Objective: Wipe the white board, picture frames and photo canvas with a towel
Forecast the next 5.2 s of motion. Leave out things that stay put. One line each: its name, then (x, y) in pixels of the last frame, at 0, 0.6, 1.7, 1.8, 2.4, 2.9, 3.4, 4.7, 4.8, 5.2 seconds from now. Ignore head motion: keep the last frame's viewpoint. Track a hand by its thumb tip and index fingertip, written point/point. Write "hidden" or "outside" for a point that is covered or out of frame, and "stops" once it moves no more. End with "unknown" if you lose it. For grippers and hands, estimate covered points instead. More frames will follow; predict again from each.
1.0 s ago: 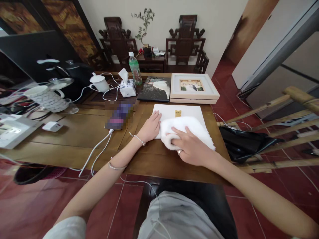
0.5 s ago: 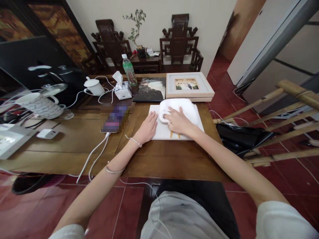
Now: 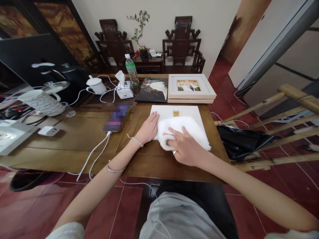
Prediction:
white fluffy towel: (183, 132) (170, 117) (171, 107) (182, 106) (210, 135) (200, 109) (210, 138) (213, 140) (209, 136) (193, 111)
left hand: (157, 123)/(160, 115) (148, 111)/(153, 107) (160, 123)/(163, 117) stops
right hand: (177, 149)/(166, 147) (163, 133)/(154, 133) (163, 107)/(160, 108) (175, 106)/(170, 107) (210, 148)/(203, 150) (196, 115)/(192, 117) (207, 152)/(199, 154) (212, 154)/(203, 157) (210, 147)/(202, 150) (182, 116)/(175, 113)

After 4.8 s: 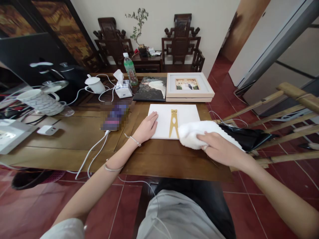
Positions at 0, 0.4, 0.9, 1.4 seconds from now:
white fluffy towel: (206, 135) (191, 110) (184, 137) (180, 109)
right hand: (207, 145)/(199, 148) (180, 114)/(174, 112) (177, 155)/(165, 153) (172, 118)/(164, 116)

